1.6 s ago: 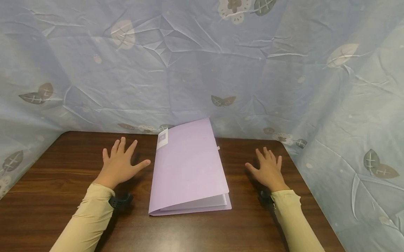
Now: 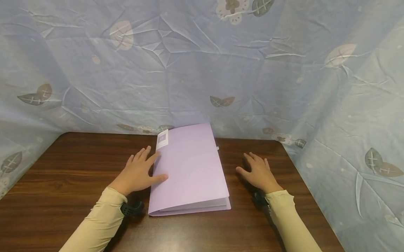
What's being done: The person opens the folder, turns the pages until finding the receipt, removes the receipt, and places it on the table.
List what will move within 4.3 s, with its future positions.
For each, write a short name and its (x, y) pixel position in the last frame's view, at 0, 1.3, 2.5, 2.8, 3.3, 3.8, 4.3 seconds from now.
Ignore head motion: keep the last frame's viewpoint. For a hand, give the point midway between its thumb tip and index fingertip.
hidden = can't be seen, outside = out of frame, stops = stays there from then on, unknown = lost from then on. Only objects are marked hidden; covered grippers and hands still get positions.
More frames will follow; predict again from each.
left hand: (163, 163) (183, 179) (198, 197) (199, 199) (199, 199) (204, 197) (205, 193)
right hand: (240, 160) (222, 176) (222, 181) unknown

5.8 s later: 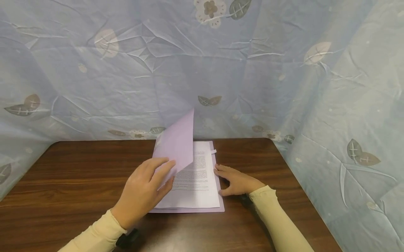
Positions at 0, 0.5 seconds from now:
purple folder: (179, 168) (167, 171)
left hand: (172, 168) (139, 169)

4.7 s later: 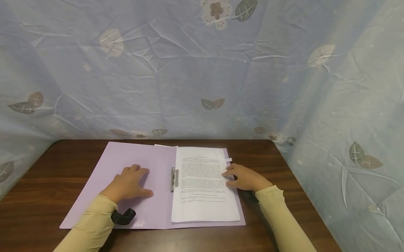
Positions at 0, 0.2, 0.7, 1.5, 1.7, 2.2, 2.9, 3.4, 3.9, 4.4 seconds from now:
left hand: (151, 183) (157, 183) stops
right hand: (225, 179) (225, 178) (225, 159) (218, 153) (218, 154) (220, 152) (221, 149) (224, 164) (224, 168) (225, 168)

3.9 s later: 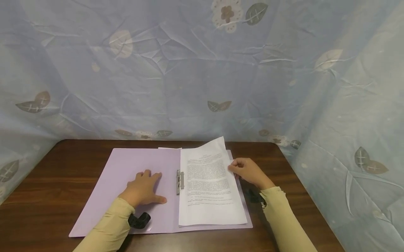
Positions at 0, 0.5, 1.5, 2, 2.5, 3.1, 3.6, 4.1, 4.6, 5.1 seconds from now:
purple folder: (173, 188) (173, 188) (183, 185) (187, 184) stops
white printed top page: (208, 183) (209, 181) (220, 178) (225, 178) (226, 178) (228, 176) (224, 174) (213, 173) (196, 173) (184, 175)
left hand: (163, 187) (164, 187) (144, 180) stops
right hand: (229, 170) (230, 170) (242, 168) (245, 170) (247, 170) (248, 162) (240, 149) (217, 141) (190, 145) (170, 152)

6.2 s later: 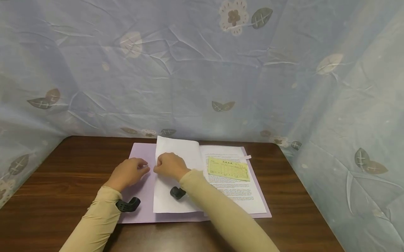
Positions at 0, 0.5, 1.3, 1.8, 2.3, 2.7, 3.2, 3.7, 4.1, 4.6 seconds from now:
left hand: (149, 167) (154, 164) (157, 168) (156, 167) (159, 165) (158, 166) (158, 168) (158, 171) (163, 175) (161, 177)
right hand: (159, 169) (160, 174) (180, 163) (238, 164) (245, 170) stops

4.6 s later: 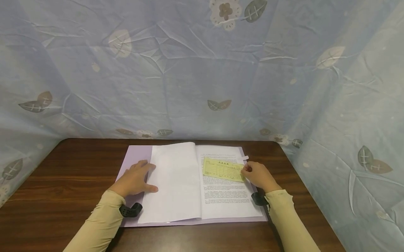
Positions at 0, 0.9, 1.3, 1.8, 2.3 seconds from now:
purple folder: (189, 183) (189, 183) (189, 183) (185, 183) (181, 185)
white printed top page: (173, 182) (173, 182) (173, 182) (169, 183) (164, 185)
right hand: (242, 172) (242, 164) (242, 166) (241, 167) (247, 158)

